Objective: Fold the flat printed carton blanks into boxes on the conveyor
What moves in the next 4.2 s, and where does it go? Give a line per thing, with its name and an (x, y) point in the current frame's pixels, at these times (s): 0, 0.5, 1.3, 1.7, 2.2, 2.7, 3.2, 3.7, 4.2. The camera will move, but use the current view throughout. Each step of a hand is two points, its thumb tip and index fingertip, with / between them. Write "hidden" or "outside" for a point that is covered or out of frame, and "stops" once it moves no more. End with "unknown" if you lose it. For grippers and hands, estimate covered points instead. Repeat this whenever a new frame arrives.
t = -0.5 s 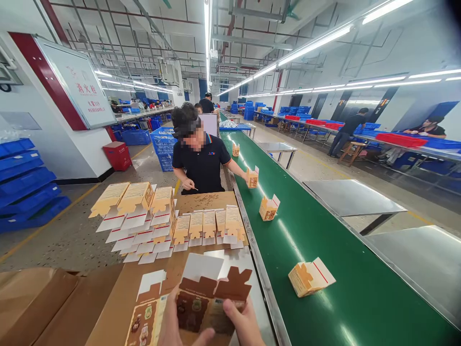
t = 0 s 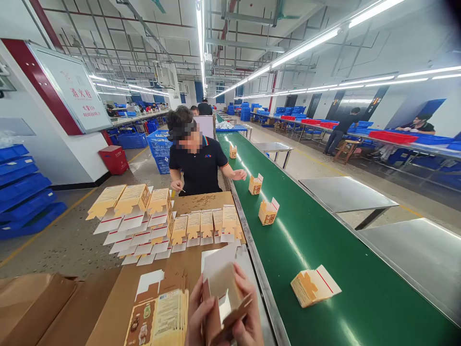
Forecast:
printed yellow-brown carton: (223, 298) (216, 305) (222, 252) (228, 218) stops
printed yellow-brown carton: (157, 315) (157, 315) (156, 316) (147, 321) (208, 288) (230, 298) (224, 303) (218, 300) (203, 298)
left hand: (214, 341)/(211, 307) (203, 319)/(207, 301) (161, 299)/(155, 298) (134, 323)/(116, 333) (209, 312)/(189, 280) unknown
right hand: (241, 327)/(230, 283) (225, 319)/(224, 303) (232, 250)/(231, 254) (235, 244)/(237, 243) (227, 290)/(216, 273) (250, 320)/(238, 269) (236, 316)/(235, 300) (218, 326)/(225, 317) outside/(215, 282)

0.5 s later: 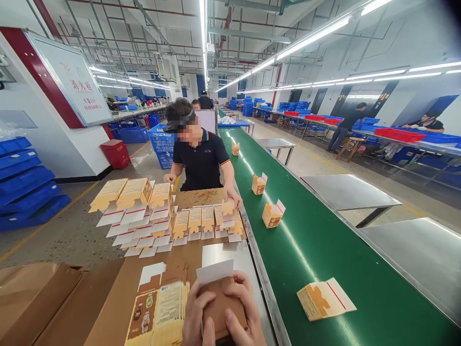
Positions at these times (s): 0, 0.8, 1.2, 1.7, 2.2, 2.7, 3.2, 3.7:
printed yellow-brown carton: (221, 301) (225, 246) (232, 213) stops
printed yellow-brown carton: (157, 309) (159, 305) (151, 310) (211, 281) (235, 293) (228, 298) (222, 294) (206, 291)
left hand: (205, 310)/(210, 294) (165, 289)/(158, 288) (139, 311)/(122, 319) (212, 304)/(191, 272) unknown
right hand: (227, 311)/(226, 296) (234, 245)/(233, 248) (237, 239)/(238, 237) (230, 283)/(218, 267) (253, 314)/(241, 263) (239, 309)/(238, 293) (221, 317)/(227, 309) outside/(217, 275)

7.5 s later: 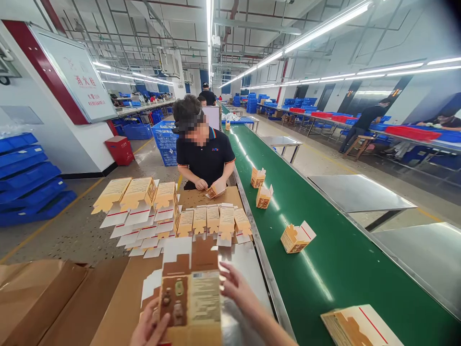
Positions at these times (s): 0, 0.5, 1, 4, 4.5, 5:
printed yellow-brown carton: hidden (257, 315) (236, 323) (227, 219) (239, 225) (239, 225)
printed yellow-brown carton: hidden (169, 329) (169, 329) hidden (218, 296) (234, 326)
right hand: (224, 275)/(222, 263) outside/(243, 286) outside/(240, 328) (216, 213)/(228, 204) (227, 313)/(211, 270) outside/(237, 310)

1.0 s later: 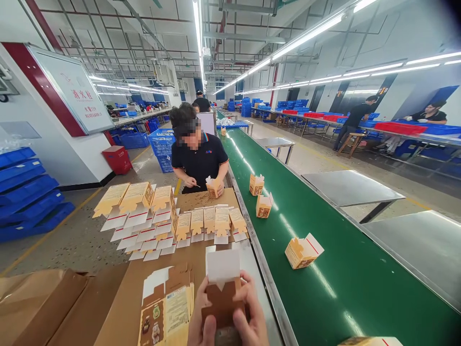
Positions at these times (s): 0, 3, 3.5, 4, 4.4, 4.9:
printed yellow-brown carton: (223, 298) (221, 217) (230, 220) (230, 220) (230, 220) hidden
printed yellow-brown carton: (166, 312) hidden (209, 279) (220, 297) (222, 299) (212, 304)
right hand: (239, 317)/(229, 306) (210, 211)/(223, 204) (216, 292)/(204, 261) (233, 317)/(226, 290) (233, 307)/(233, 289) outside/(224, 292)

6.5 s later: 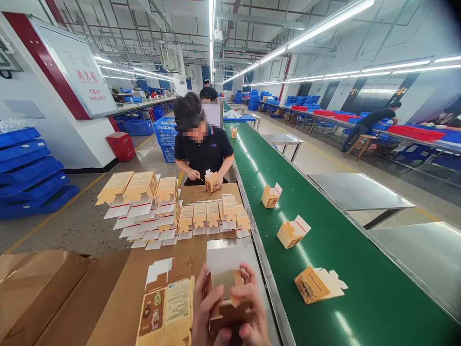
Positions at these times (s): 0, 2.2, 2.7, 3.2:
printed yellow-brown carton: (227, 293) (229, 206) stops
printed yellow-brown carton: (164, 306) (232, 297) (231, 293) (229, 289)
right hand: (245, 330)/(233, 295) (245, 306)/(226, 270) unknown

